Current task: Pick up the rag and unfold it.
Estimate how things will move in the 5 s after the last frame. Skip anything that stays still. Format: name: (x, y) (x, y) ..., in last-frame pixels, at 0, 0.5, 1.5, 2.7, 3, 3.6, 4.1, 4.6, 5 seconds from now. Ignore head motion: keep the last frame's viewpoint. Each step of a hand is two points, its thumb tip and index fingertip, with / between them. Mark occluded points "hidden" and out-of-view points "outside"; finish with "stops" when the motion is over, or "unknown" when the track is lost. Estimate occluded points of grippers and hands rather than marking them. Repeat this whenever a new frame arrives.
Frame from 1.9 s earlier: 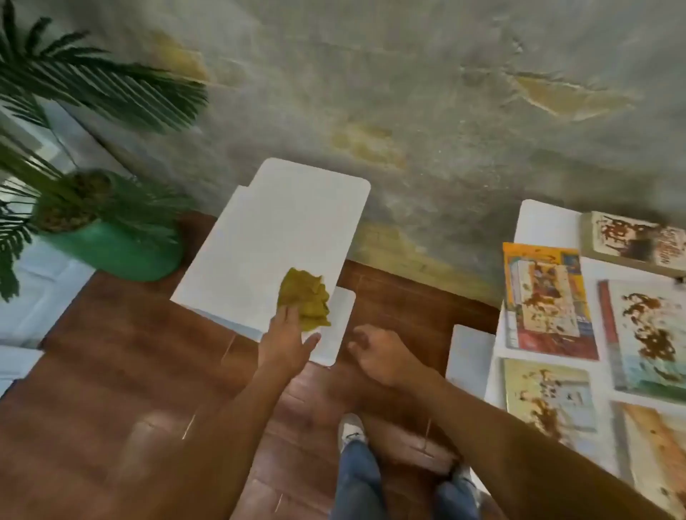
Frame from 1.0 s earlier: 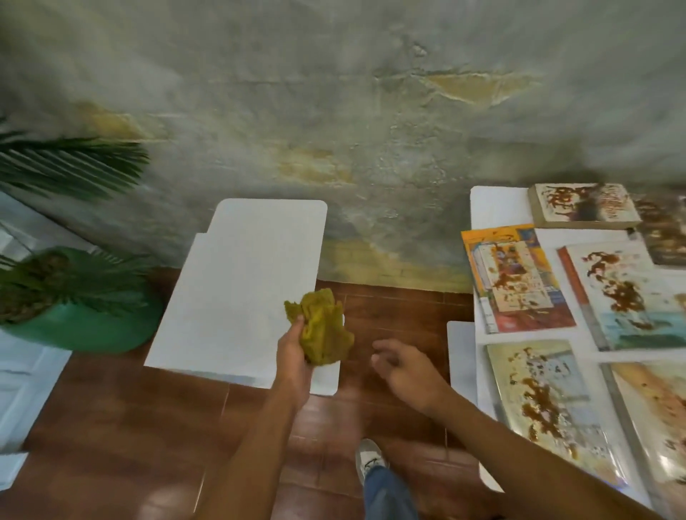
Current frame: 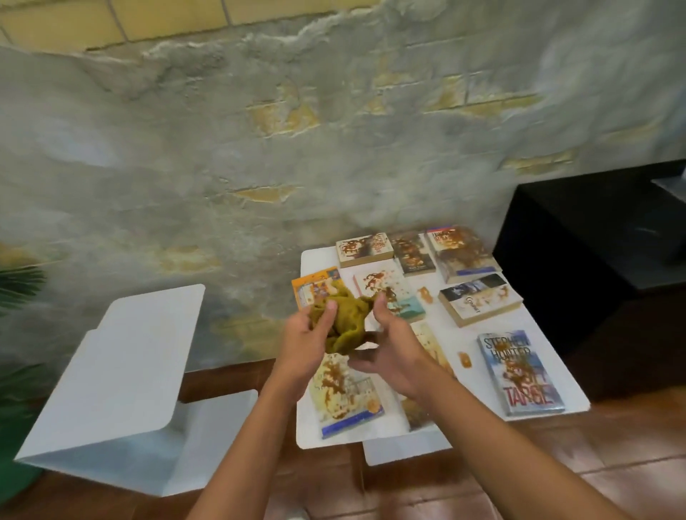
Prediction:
olive-yellow rag: (345, 321) (350, 297) (346, 318) (373, 274) (346, 267) (350, 261) (364, 283) (364, 262) (355, 279)
left hand: (333, 303)/(346, 309) (294, 256)/(317, 263) (341, 244)/(349, 256) (365, 184)/(374, 199) (346, 169)/(348, 193) (319, 171)/(320, 185) (363, 254)/(341, 215) (360, 238)/(351, 246) (338, 224)/(340, 245)
right hand: (373, 296)/(349, 311) (395, 297)/(372, 286) (370, 263)/(368, 272) (383, 178)/(366, 172) (359, 209)/(367, 198) (342, 224)/(347, 214) (367, 232)/(359, 244) (360, 246)/(371, 239) (360, 230)/(361, 232)

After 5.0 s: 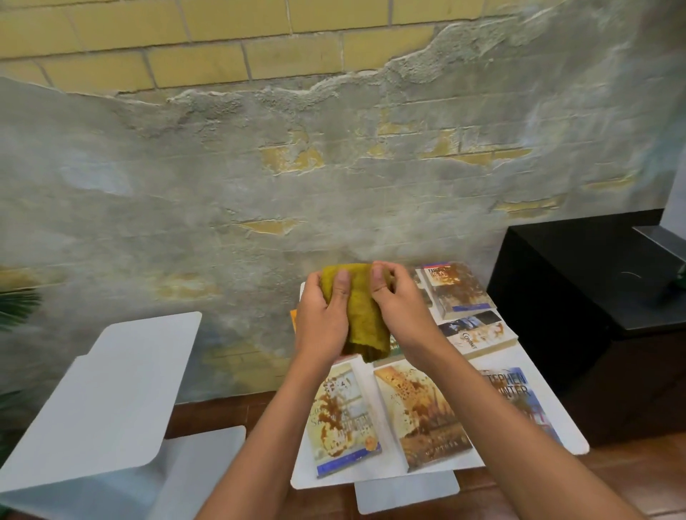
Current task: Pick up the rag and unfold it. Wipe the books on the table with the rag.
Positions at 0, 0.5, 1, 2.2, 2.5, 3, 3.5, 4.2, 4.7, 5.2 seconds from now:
olive-yellow rag: (360, 311) (369, 296) (362, 332) (342, 351) (347, 354) (371, 399) (368, 429) (354, 444) (355, 438) (336, 439)
left hand: (347, 259)/(346, 278) (338, 280)/(332, 278) (340, 303)/(358, 302) (337, 337)/(332, 317) (327, 340)/(328, 329) (324, 441)/(305, 403) (328, 461)/(303, 412) stops
right hand: (367, 265)/(366, 266) (367, 275)/(375, 261) (378, 289)/(377, 282) (341, 326)/(333, 322) (342, 335)/(343, 324) (359, 398)/(366, 392) (364, 437)/(370, 417) (351, 451)/(356, 437) (353, 446)/(361, 439) (342, 452)/(343, 438)

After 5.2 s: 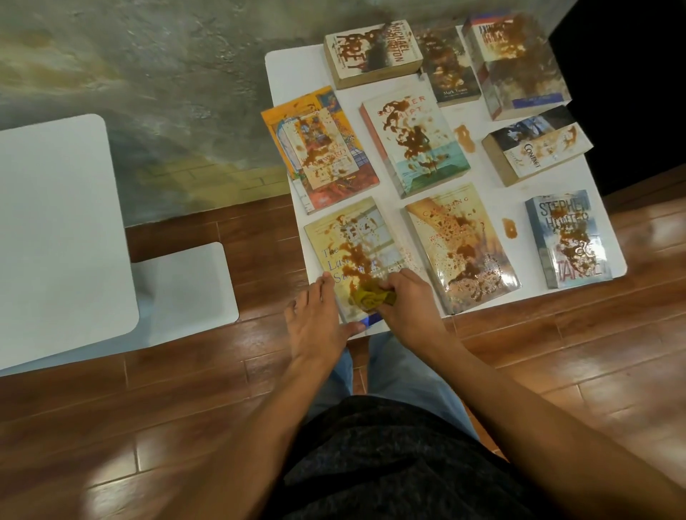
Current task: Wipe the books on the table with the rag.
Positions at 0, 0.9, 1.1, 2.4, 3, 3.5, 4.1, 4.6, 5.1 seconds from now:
olive-yellow rag: (371, 296) (350, 298) (370, 314) (385, 291) (379, 281) (381, 274) (382, 262) (363, 292) (350, 287)
left hand: (367, 319)/(324, 269) (362, 320)/(324, 270) (360, 323)/(323, 269) (363, 323)/(324, 271) (363, 325)/(325, 271) (362, 325)/(326, 272) (362, 324)/(326, 271) (365, 323)/(325, 269) (328, 281)/(321, 266)
right hand: (380, 308)/(381, 295) (361, 314)/(357, 296) (378, 330)/(377, 312) (384, 297)/(393, 290) (378, 284)/(389, 278) (383, 279)/(391, 269) (382, 266)/(389, 259) (371, 300)/(373, 287) (356, 292)/(359, 280)

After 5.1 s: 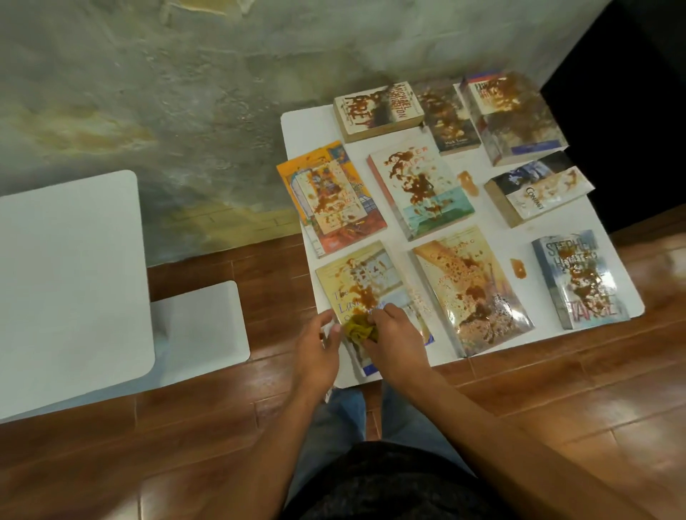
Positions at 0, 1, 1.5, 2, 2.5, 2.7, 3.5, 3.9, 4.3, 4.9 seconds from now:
olive-yellow rag: (360, 329) (417, 335) (402, 316) (372, 325) (359, 314) (380, 320) (395, 304) (399, 329) (408, 337) (418, 329)
left hand: (338, 323)/(331, 309) (348, 316)/(340, 330) stops
right hand: (366, 334)/(369, 323) (410, 335)/(419, 334) (397, 317)/(407, 321) (375, 329)/(381, 319) (364, 321)/(367, 308) (386, 327)/(389, 318) (397, 308)/(404, 301) (393, 332)/(402, 332) (404, 340)/(411, 336) (418, 332)/(427, 330)

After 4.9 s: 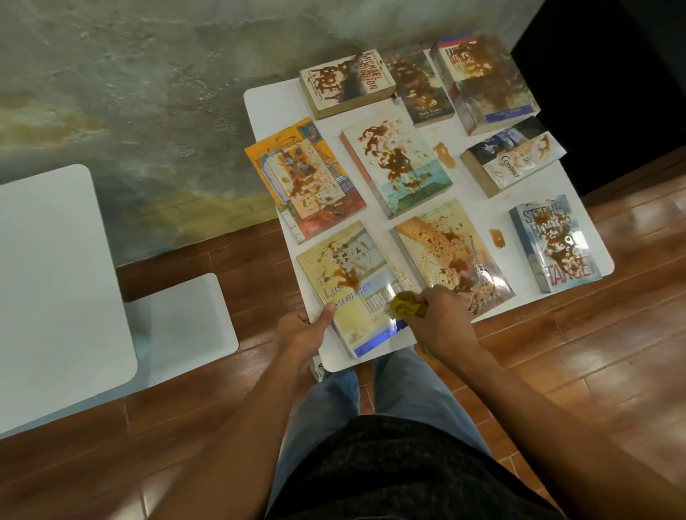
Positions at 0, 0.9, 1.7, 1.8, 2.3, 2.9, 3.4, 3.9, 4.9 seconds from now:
olive-yellow rag: (405, 307) (362, 248) (347, 240) (348, 237) (340, 245) (331, 254) (340, 250) (360, 237) (372, 255)
right hand: (406, 310)/(414, 306) (369, 254)/(373, 241) (355, 247)/(362, 244) (354, 244)/(363, 242) (345, 246)/(352, 249) (330, 254)/(334, 249) (340, 250)/(344, 247) (360, 238)/(366, 232) (375, 259)/(374, 247)

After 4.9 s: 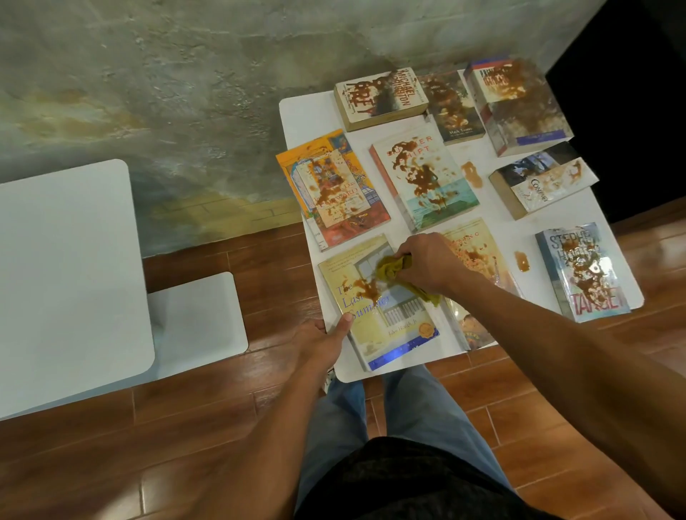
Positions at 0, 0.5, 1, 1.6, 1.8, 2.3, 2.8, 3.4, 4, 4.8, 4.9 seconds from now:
olive-yellow rag: (393, 269) (398, 295) (380, 314) (340, 287) (350, 266) (357, 280) (364, 282) (396, 298) (357, 304) (378, 354) (381, 358)
left hand: (352, 310)/(341, 327) (350, 310)/(339, 329) (347, 312)/(337, 323) (359, 330)/(338, 329) (359, 329)/(337, 329) (357, 330)/(335, 329) (357, 331)/(335, 331) (357, 331)/(336, 332) (316, 312)/(332, 322) (345, 304)/(342, 327) (344, 305)/(340, 326)
right hand: (396, 273)/(396, 261) (400, 299)/(405, 292) (383, 324)/(386, 316) (337, 290)/(346, 285) (343, 270)/(354, 263) (357, 284)/(358, 270) (365, 286)/(371, 280) (396, 303)/(404, 296) (356, 310)/(360, 300) (382, 361)/(383, 349) (385, 366)/(385, 356)

